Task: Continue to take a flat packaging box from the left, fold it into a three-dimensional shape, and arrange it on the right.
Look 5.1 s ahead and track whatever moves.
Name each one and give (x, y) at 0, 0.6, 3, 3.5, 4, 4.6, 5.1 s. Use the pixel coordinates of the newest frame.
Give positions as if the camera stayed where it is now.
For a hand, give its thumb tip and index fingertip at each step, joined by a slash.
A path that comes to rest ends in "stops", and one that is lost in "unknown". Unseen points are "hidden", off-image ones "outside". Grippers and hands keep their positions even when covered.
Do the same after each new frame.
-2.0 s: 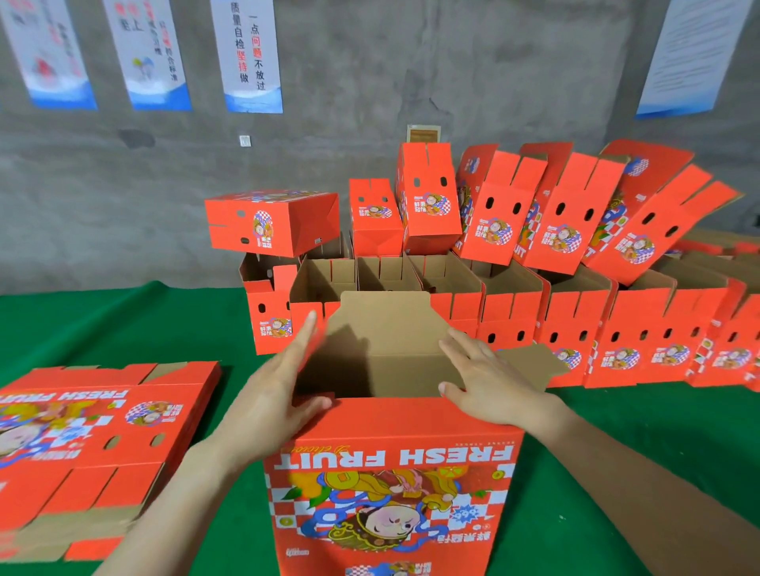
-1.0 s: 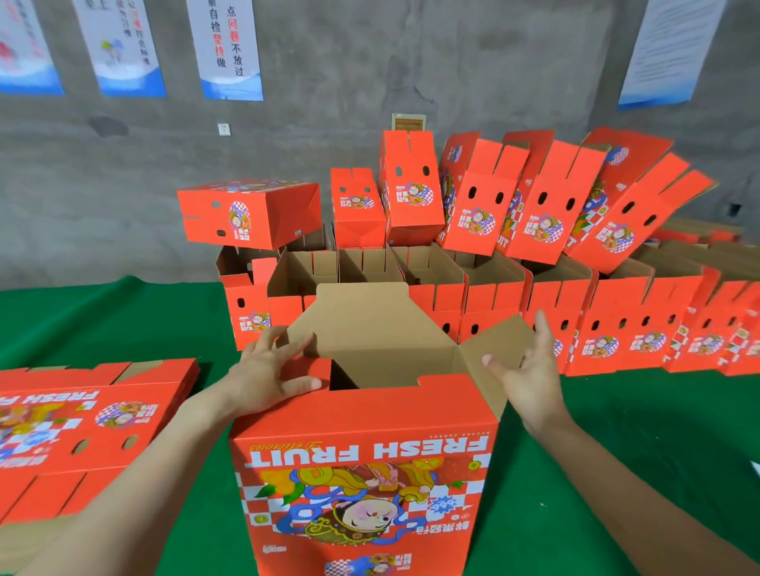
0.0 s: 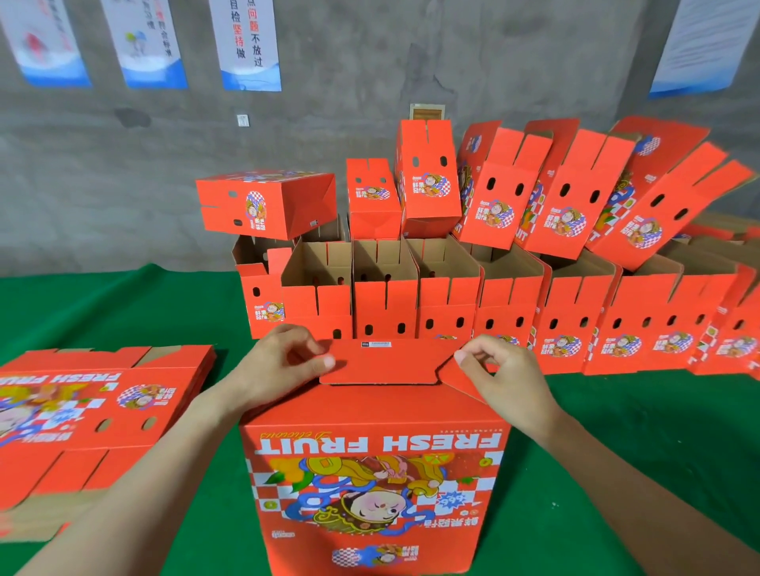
red FRESH FRUIT cardboard box: (375, 451) (379, 453) (385, 281) (356, 226) (314, 203) (391, 216) (421, 176)
left hand: (333, 356)/(321, 363) (340, 384)/(332, 334) (256, 329)/(268, 289) (306, 297)/(341, 300) (290, 257)/(309, 257) (370, 264)/(369, 240) (414, 248)/(391, 215)
right hand: (457, 353)/(458, 367) (425, 377)/(432, 334) (486, 360)/(499, 262) (373, 300)/(360, 238) (341, 250)/(313, 203) (389, 229)/(379, 199) (433, 221)/(442, 192)

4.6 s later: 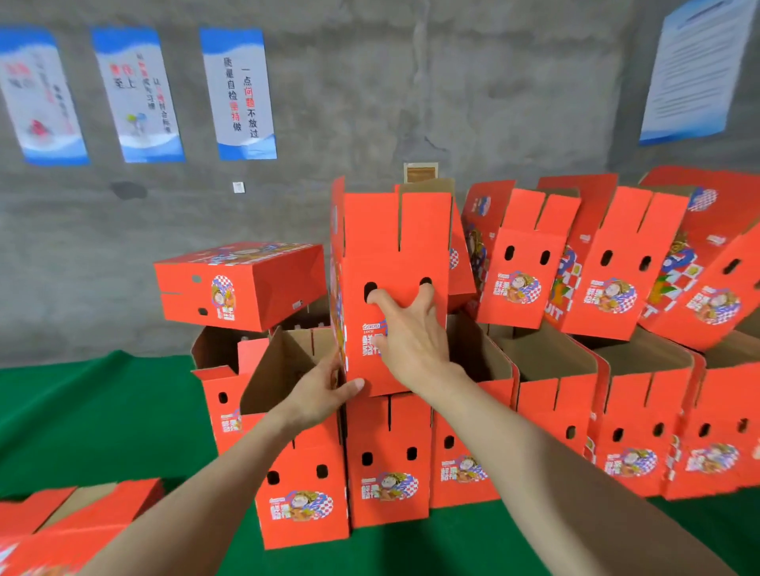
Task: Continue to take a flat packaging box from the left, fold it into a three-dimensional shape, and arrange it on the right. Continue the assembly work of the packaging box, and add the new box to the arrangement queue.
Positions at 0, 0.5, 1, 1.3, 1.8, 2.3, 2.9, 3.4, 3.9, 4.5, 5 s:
red FRESH FRUIT cardboard box: (389, 289) (423, 242) (447, 292) (455, 264) (429, 229) (493, 265) (509, 265) (520, 264) stops
red FRESH FRUIT cardboard box: (65, 528) (65, 528) (65, 528) (65, 528) (65, 528) (65, 528) (65, 528) (65, 528) outside outside outside
left hand: (362, 379)/(361, 342) (423, 354)/(388, 308) (445, 341)/(372, 309) (429, 330)/(396, 299) (404, 328)/(378, 313) (420, 314)/(409, 306) (375, 337)/(374, 336) (164, 464)/(169, 447) outside outside outside
right hand: (386, 330)/(370, 290) (447, 318)/(458, 281) (576, 361)/(589, 330) (577, 287)/(589, 247) (526, 283)/(548, 249) (562, 305)/(606, 278) (457, 310)/(465, 257) (367, 339)/(367, 310) outside outside (106, 517)/(87, 520)

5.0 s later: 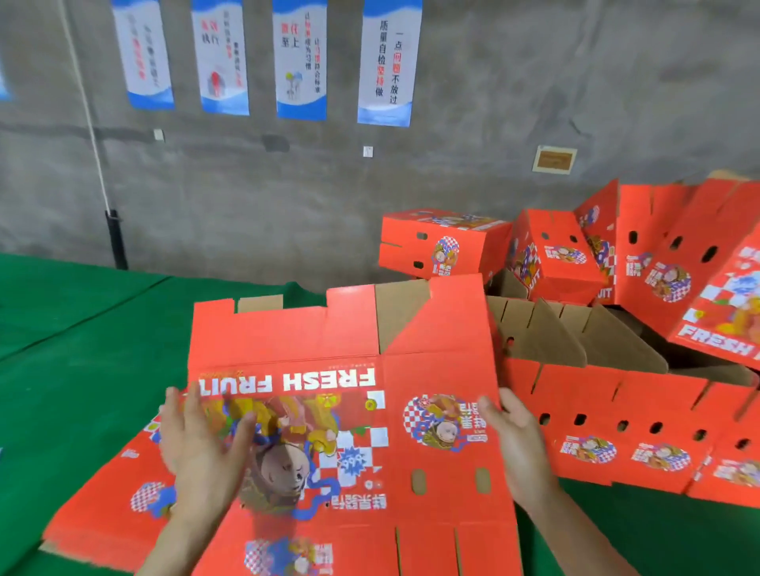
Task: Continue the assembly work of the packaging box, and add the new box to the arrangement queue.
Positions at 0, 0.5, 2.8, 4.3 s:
red FRESH FRUIT cardboard box: (350, 439) (522, 503) outside outside
left hand: (253, 417)/(197, 394) (383, 433)/(395, 418) (567, 509)/(592, 530) (669, 541)/(735, 474)
right hand: (473, 401)/(465, 399) (724, 478)/(755, 435) outside outside

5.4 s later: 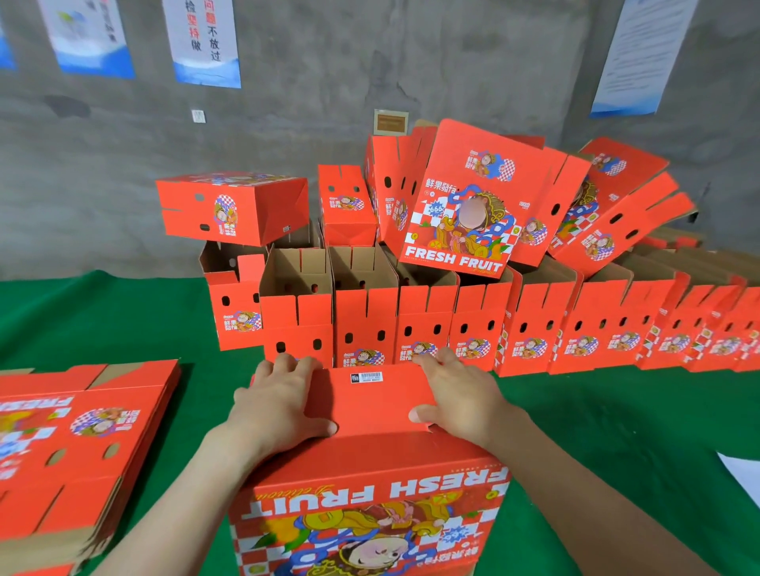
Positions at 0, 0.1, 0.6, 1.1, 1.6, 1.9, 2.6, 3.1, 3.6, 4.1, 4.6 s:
red FRESH FRUIT cardboard box: (370, 481) (369, 477) (368, 483) (362, 428) (363, 410) (438, 400) (610, 404) (647, 348) (651, 331) (664, 329) (637, 323)
left hand: (339, 421)/(323, 355) (339, 417)/(323, 354) (277, 381)/(271, 361) (243, 383)/(238, 386) (275, 456)/(273, 397) (343, 424)/(330, 368) (551, 386)/(568, 402) (527, 341)/(533, 311) (452, 302)/(446, 279) (451, 307)/(449, 279) (413, 325)/(414, 302)
right hand: (406, 408)/(412, 350) (406, 407)/(413, 350) (478, 369)/(476, 389) (465, 400)/(445, 391) (433, 494)/(454, 364) (462, 497)/(482, 444) (540, 501)/(530, 451) (599, 418)/(615, 368) (567, 372)/(598, 345) (580, 360)/(605, 328) (477, 318)/(474, 304)

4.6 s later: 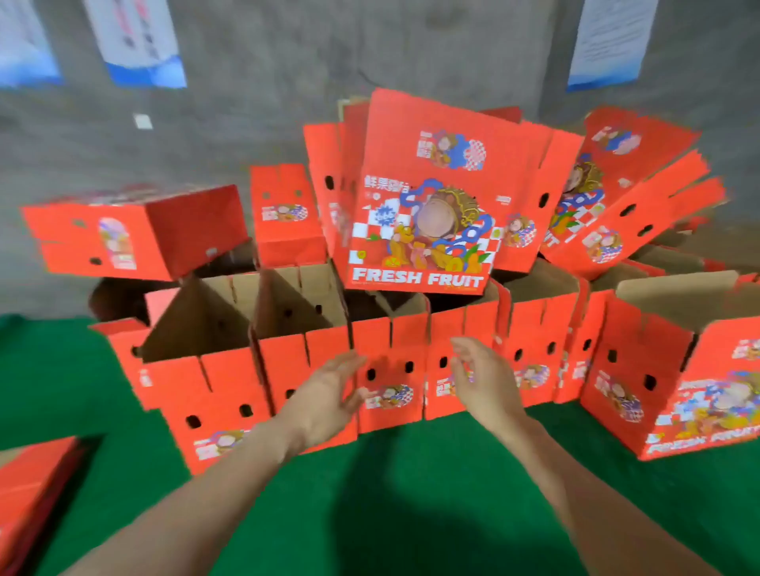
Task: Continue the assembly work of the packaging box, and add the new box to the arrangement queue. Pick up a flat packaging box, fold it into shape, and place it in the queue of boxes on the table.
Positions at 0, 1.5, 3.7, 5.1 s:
red FRESH FRUIT cardboard box: (26, 493) outside outside hidden
left hand: (362, 386)/(365, 348) outside unknown
right hand: (453, 362)/(448, 342) (30, 547)/(18, 550) outside/(255, 490) unknown

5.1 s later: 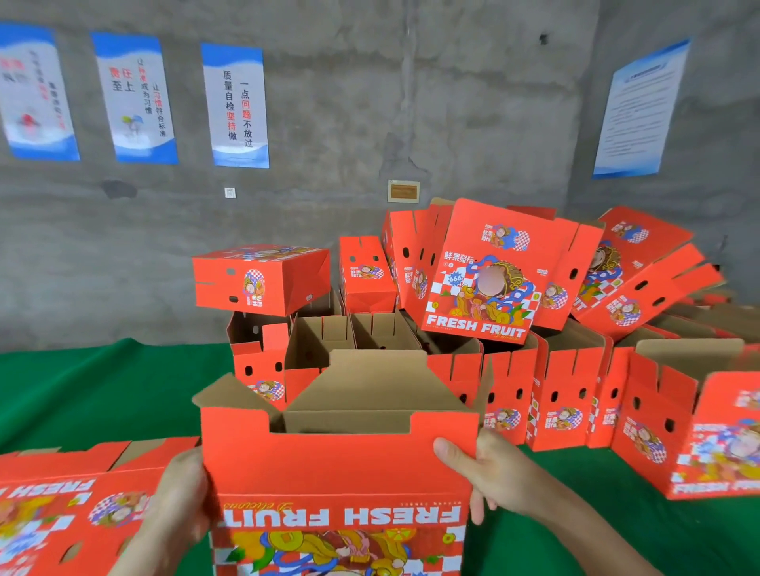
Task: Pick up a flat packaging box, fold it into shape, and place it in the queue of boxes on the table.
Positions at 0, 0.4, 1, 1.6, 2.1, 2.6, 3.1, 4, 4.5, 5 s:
red FRESH FRUIT cardboard box: hidden (341, 476) (370, 494) (369, 490) (371, 494) (372, 495) (374, 502) (374, 514) (374, 517) (371, 490)

